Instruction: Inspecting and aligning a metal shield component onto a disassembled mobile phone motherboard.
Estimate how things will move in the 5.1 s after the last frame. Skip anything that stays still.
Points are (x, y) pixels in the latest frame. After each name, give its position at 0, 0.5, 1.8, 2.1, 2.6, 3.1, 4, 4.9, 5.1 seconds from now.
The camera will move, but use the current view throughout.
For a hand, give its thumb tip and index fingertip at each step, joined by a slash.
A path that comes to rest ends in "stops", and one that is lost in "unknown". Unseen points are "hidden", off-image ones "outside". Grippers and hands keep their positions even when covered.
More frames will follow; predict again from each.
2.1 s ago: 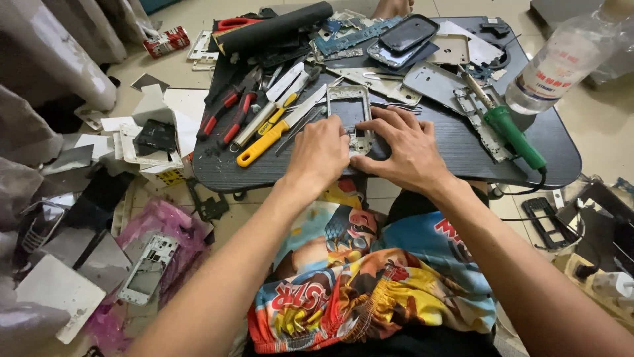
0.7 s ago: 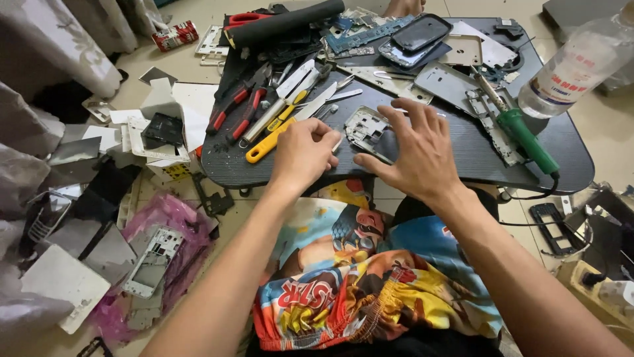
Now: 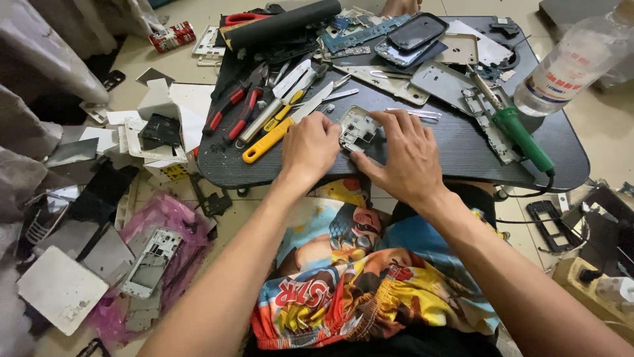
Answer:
silver phone chassis frame: (363, 133) (361, 132) (361, 131) (361, 132) (361, 131) (361, 131) (365, 123) (367, 119) (366, 118)
right hand: (353, 154)/(372, 113) (352, 154)/(370, 113) (352, 154)/(369, 115) (351, 155)/(368, 115) (351, 155)/(368, 116) (351, 155)/(369, 115) (353, 146)/(379, 102) (355, 142)/(385, 98) (355, 141)/(383, 97)

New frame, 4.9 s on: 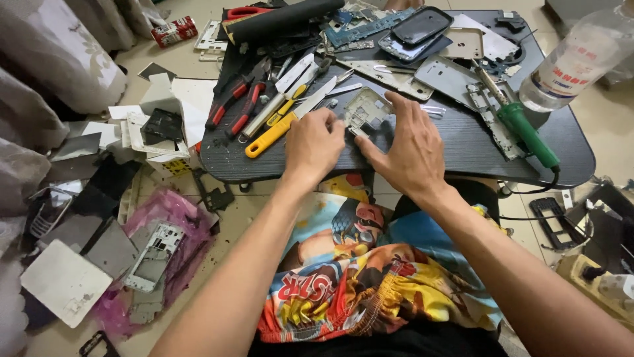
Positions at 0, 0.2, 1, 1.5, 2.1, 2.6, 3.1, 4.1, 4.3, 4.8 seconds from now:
small metal shield: hidden hidden (337, 112) (341, 119) (342, 121) (343, 122) stops

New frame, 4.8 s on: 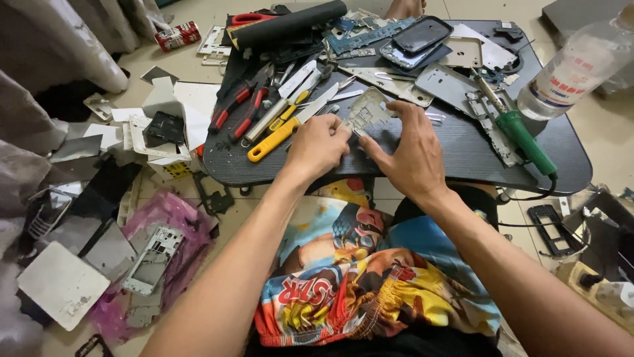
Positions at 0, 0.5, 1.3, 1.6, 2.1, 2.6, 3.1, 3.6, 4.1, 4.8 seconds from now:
silver phone chassis frame: (373, 113) (373, 112) (371, 118) (373, 115) (369, 117) (368, 120) (374, 123) (371, 121) (370, 124) (376, 127)
small metal shield: (349, 126) (343, 116) (348, 131) (341, 121) (341, 120) (346, 131) (340, 120) (341, 115) (342, 120) (348, 119)
left hand: (346, 134)/(351, 141) (343, 122)/(347, 130) (341, 133)/(344, 142) (342, 126)/(350, 138) (339, 125)/(342, 136) (338, 127)/(345, 136) (341, 121)/(343, 130) (340, 115)/(346, 121) (339, 123)/(346, 126) (344, 119)/(348, 126)
right hand: (362, 138)/(389, 104) (363, 137)/(389, 105) (361, 142)/(387, 105) (362, 140)/(389, 106) (360, 145)/(386, 106) (359, 149)/(386, 108) (364, 146)/(384, 98) (361, 138)/(380, 104) (359, 148)/(376, 104) (366, 146)/(371, 108)

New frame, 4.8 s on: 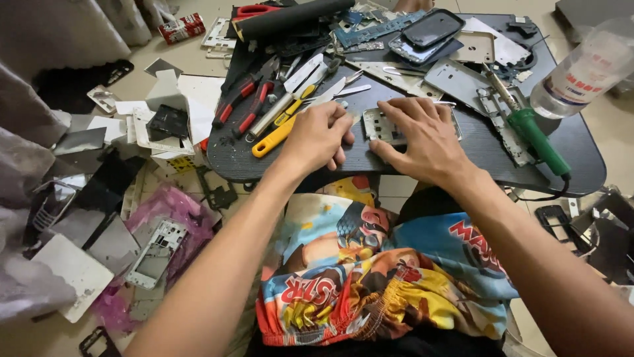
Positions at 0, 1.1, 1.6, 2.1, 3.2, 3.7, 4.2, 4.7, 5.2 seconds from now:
small metal shield: (355, 117) (362, 117) (362, 120) (361, 119) (363, 128) (363, 125) (362, 124) stops
left hand: (351, 117)/(354, 124) (360, 121)/(360, 130) (361, 123)/(360, 132) (362, 122)/(360, 129) (360, 131)/(360, 139) (361, 127)/(362, 139) (360, 129)/(360, 137) stops
right hand: (373, 145)/(378, 105) (380, 144)/(375, 107) (383, 142)/(375, 107) stops

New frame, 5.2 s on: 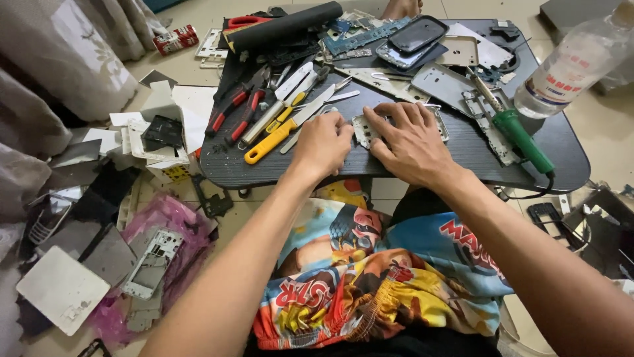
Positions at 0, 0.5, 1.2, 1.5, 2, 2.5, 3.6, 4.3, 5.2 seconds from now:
small metal shield: (351, 124) (352, 130) (355, 137) (353, 129) (352, 127) (357, 135) (344, 120) (352, 129) (354, 137)
left hand: (349, 129)/(350, 139) (349, 134)/(350, 143) (352, 135)/(353, 144) (349, 130)/(351, 140) (350, 133)/(352, 142) (352, 135)/(354, 143) (344, 124)/(345, 126) (350, 131)/(349, 136) (351, 135)/(348, 142)
right hand: (375, 142)/(364, 111) (376, 142)/(364, 111) (376, 141)/(365, 111) (375, 140)/(364, 111) (375, 139)/(364, 109) (374, 138)/(365, 109) (362, 127)/(367, 127) (365, 148)/(384, 110) (362, 149)/(385, 113)

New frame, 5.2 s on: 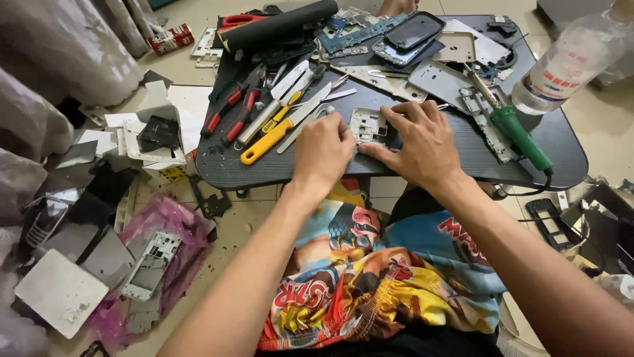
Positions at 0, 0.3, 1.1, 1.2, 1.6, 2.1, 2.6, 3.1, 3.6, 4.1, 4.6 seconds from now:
small metal shield: (351, 135) (352, 139) hidden hidden hidden hidden (355, 132) (358, 122) (357, 127) (355, 130) (359, 132)
left hand: (348, 133)/(346, 140) (346, 137)/(347, 140) (347, 127)/(347, 133) (349, 127)/(347, 133) (348, 124)/(347, 133) (349, 128)/(348, 134) (348, 130)/(346, 139) (357, 125)/(355, 132) (358, 132)/(355, 139) stops
right hand: (360, 147)/(383, 111) (360, 146)/(384, 111) (360, 143)/(387, 109) (361, 143)/(388, 110) (362, 143)/(387, 109) (361, 144)/(386, 110) (362, 143)/(388, 110) (364, 146)/(395, 98) stops

